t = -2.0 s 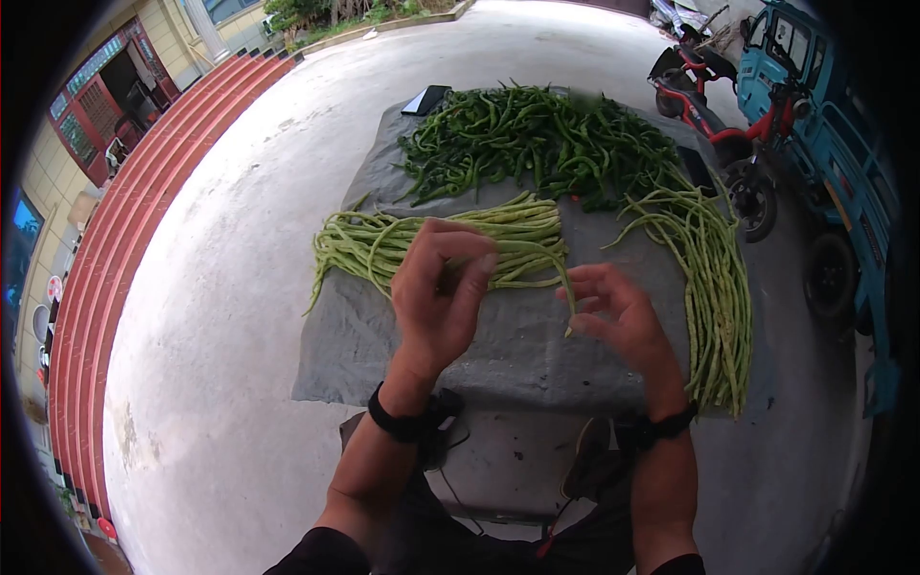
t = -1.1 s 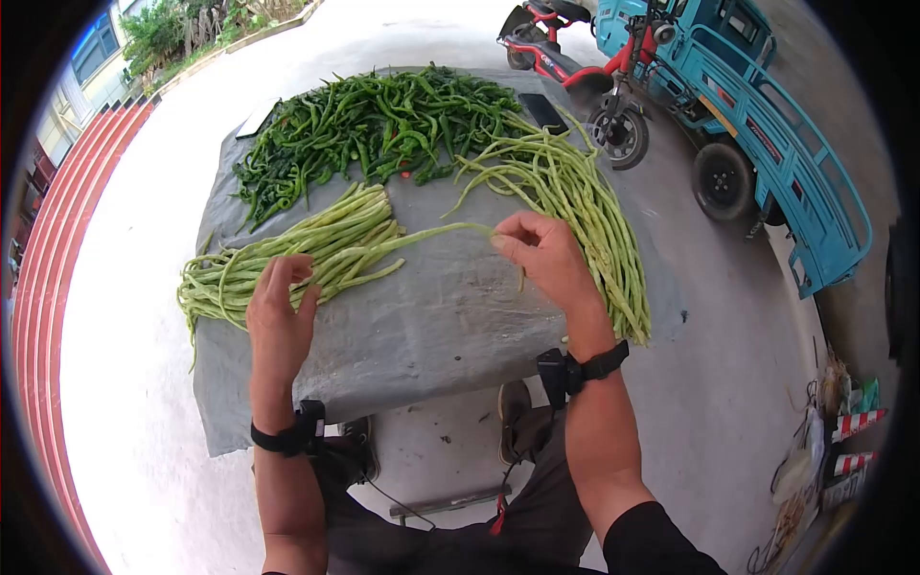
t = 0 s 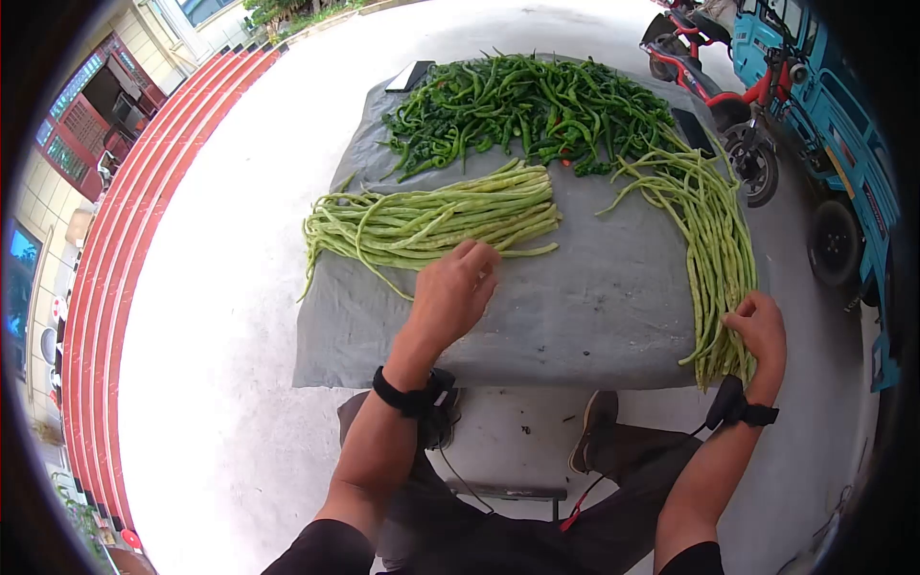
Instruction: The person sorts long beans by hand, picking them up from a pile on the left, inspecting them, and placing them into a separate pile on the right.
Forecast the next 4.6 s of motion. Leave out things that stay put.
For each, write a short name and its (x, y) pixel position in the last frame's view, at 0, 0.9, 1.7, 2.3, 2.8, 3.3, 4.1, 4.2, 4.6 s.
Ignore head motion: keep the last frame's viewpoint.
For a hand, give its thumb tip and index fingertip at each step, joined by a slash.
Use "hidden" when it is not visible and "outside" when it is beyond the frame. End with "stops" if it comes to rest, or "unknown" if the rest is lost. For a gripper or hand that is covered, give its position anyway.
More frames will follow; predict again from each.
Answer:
long green bean: hidden (374, 206) (393, 187) (469, 230) (491, 256) (477, 264) (571, 193) (635, 151) (717, 234)
left hand: (493, 278)/(491, 266) (389, 224)/(375, 211) (386, 200)/(383, 191) (451, 238)/(452, 241) (460, 265)/(463, 258) (428, 260)/(433, 240) (479, 204)/(475, 167) (528, 208)/(526, 151) (535, 257)/(548, 228)
right hand: (729, 319)/(744, 318) (685, 270)/(697, 272) (670, 268)/(680, 268) (578, 276)/(598, 208) (572, 262)/(578, 254) (620, 294)/(632, 287) (665, 269)/(672, 272) (711, 256)/(714, 263) (725, 296)/(731, 308)

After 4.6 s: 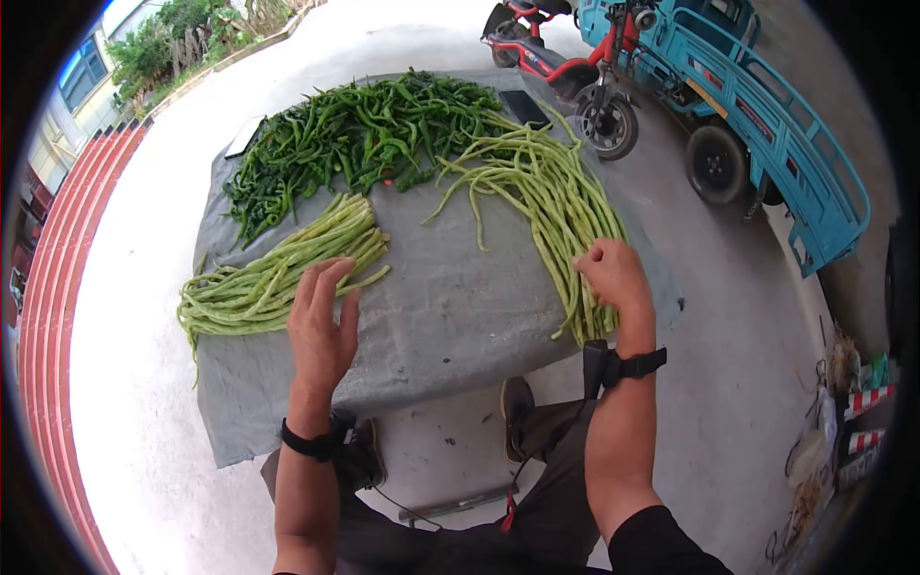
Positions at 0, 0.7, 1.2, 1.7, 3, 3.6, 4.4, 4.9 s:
long green bean: (553, 201) (534, 202) hidden hidden hidden hidden hidden hidden
long green bean: hidden hidden hidden hidden (288, 258) (298, 284) (349, 264) (350, 287)
left hand: (350, 291)/(349, 261) (350, 314)/(352, 302) (351, 325)/(349, 308) (280, 298)/(269, 274) (320, 280)/(314, 252) (368, 323)/(370, 304) (362, 296)/(364, 284) (345, 285)/(359, 278)
right hand: (579, 258)/(591, 267) (571, 268)/(593, 269) (505, 270)/(520, 264) (482, 277)/(494, 268) (466, 272)/(476, 265) (410, 299)/(402, 278) (446, 302)/(455, 295) (437, 339)/(444, 331)

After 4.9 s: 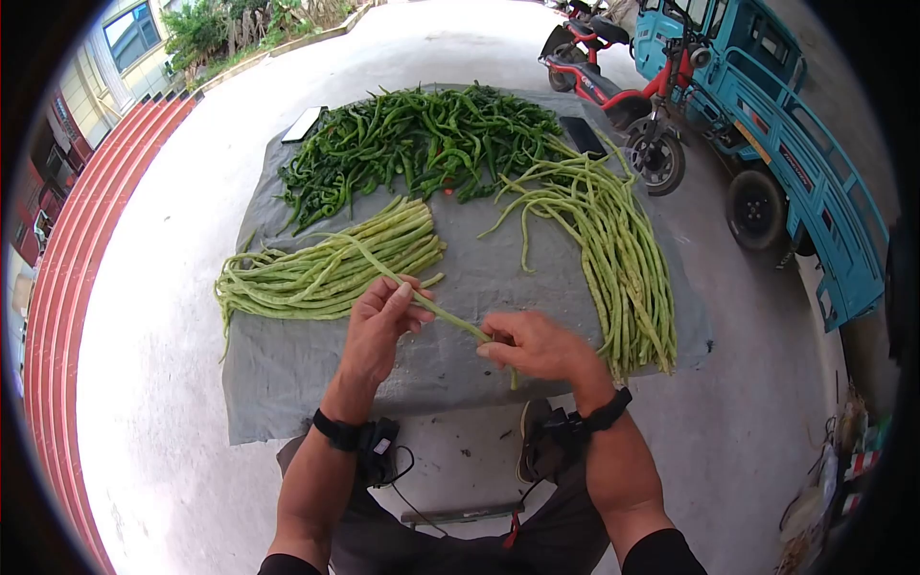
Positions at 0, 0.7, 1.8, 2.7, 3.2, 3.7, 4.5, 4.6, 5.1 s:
long green bean: (407, 289) (568, 190) (616, 236) hidden hidden hidden hidden hidden hidden
long green bean: hidden hidden hidden hidden hidden (316, 284) (322, 289) (325, 290) (326, 312)
left hand: (403, 286)/(417, 281) (421, 304)/(429, 289) (432, 316)/(440, 310) (330, 293)/(317, 267) (338, 294)/(328, 272) (338, 293)/(326, 273) (330, 296)/(323, 286) (333, 299)/(326, 291) (353, 312)/(351, 300)
right hand: (485, 351)/(492, 344) (617, 235)/(606, 241) (626, 279)/(639, 283) (552, 282)/(563, 276) (545, 283)/(556, 277) (546, 285)/(556, 278) (544, 286)/(554, 279) (541, 284)/(551, 278) (453, 326)/(458, 298)

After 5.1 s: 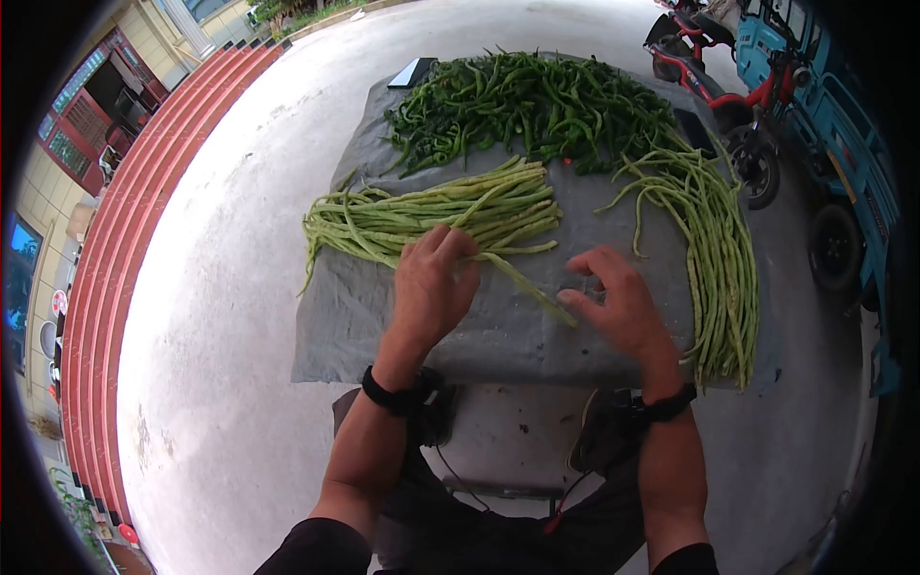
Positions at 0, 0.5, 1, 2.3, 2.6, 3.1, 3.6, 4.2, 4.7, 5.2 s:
long green bean: (438, 259) (448, 263) (472, 281) (480, 286) (484, 289) (501, 290) (504, 262) (579, 192) (732, 210) (737, 247)
left hand: (467, 264)/(468, 251) (484, 275)/(483, 258) (520, 292)/(522, 275) (532, 303)/(529, 290) (536, 312)/(536, 295) (494, 293)/(500, 283) (492, 269)/(490, 264) (568, 210)/(589, 166) (710, 199)/(739, 167) (631, 276)/(633, 264)
right hand: (569, 297)/(579, 269) (554, 289)/(561, 278) (565, 296)/(572, 281) (561, 305)/(568, 292) (562, 309)/(570, 298) (599, 318)/(608, 307) (611, 321)/(618, 311) (639, 308)/(653, 301) (737, 286)/(749, 294) (729, 294)/(745, 298)

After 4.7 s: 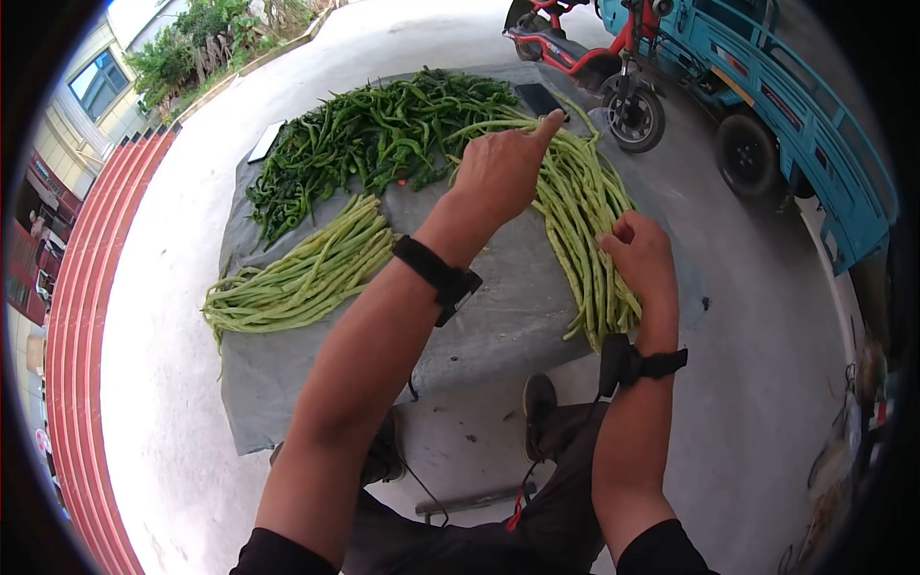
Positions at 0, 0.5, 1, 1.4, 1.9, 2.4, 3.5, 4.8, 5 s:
long green bean: (572, 165) (593, 200) hidden hidden hidden hidden hidden hidden hidden
long green bean: hidden hidden hidden (291, 268) (289, 269) (303, 326) (364, 303) (381, 278) (394, 250)
left hand: (527, 167)/(552, 121) (460, 277)/(460, 264) (310, 278)/(303, 266) (313, 278)/(306, 271) (312, 282)/(305, 278) (373, 312)/(368, 306) (397, 311)/(414, 308) (314, 276)/(333, 271) (326, 245)/(345, 240)
right hand: (600, 240)/(619, 242) (600, 250)/(621, 247) (566, 230)/(582, 230) (531, 230)/(545, 227) (472, 237)/(480, 229) (398, 315)/(392, 293) (466, 292)/(468, 285) (475, 291)/(482, 284) (496, 275)/(505, 270)

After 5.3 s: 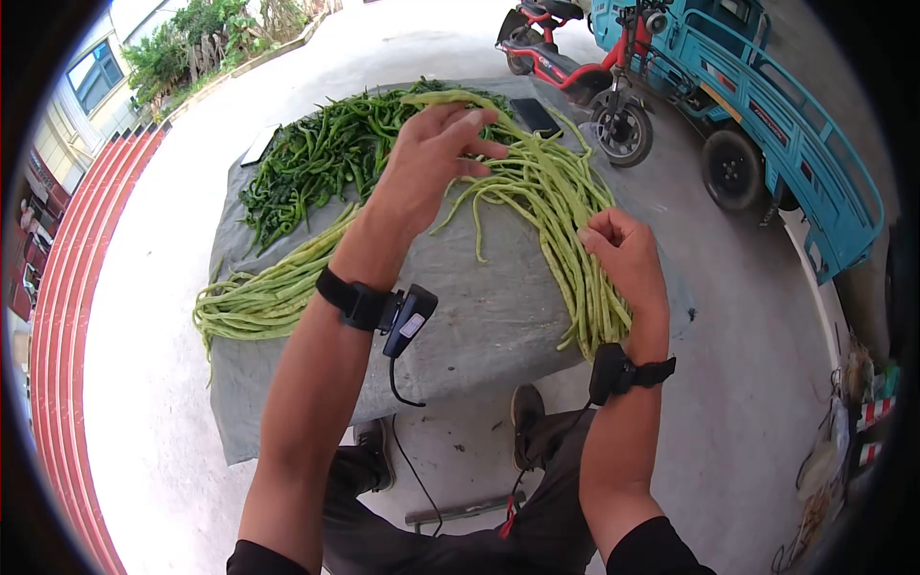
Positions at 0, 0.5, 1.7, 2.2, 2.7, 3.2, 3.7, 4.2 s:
long green bean: (535, 147) (608, 208) hidden hidden hidden hidden hidden hidden
long green bean: hidden hidden hidden hidden (296, 323) (297, 325) (289, 326) (312, 347)
left hand: (478, 113)/(485, 105) (515, 267)/(519, 257) (380, 336)/(377, 323) (343, 326)/(336, 307) (338, 326)/(332, 308) (333, 321)/(329, 311) (328, 309)/(318, 303) (359, 321)/(349, 314)
right hand: (585, 234)/(591, 239) (613, 258)/(625, 263) (521, 231)/(529, 232) (521, 227)/(527, 228) (518, 233)/(526, 232) (509, 238)/(517, 236) (497, 242)/(506, 240) (390, 305)/(391, 292)

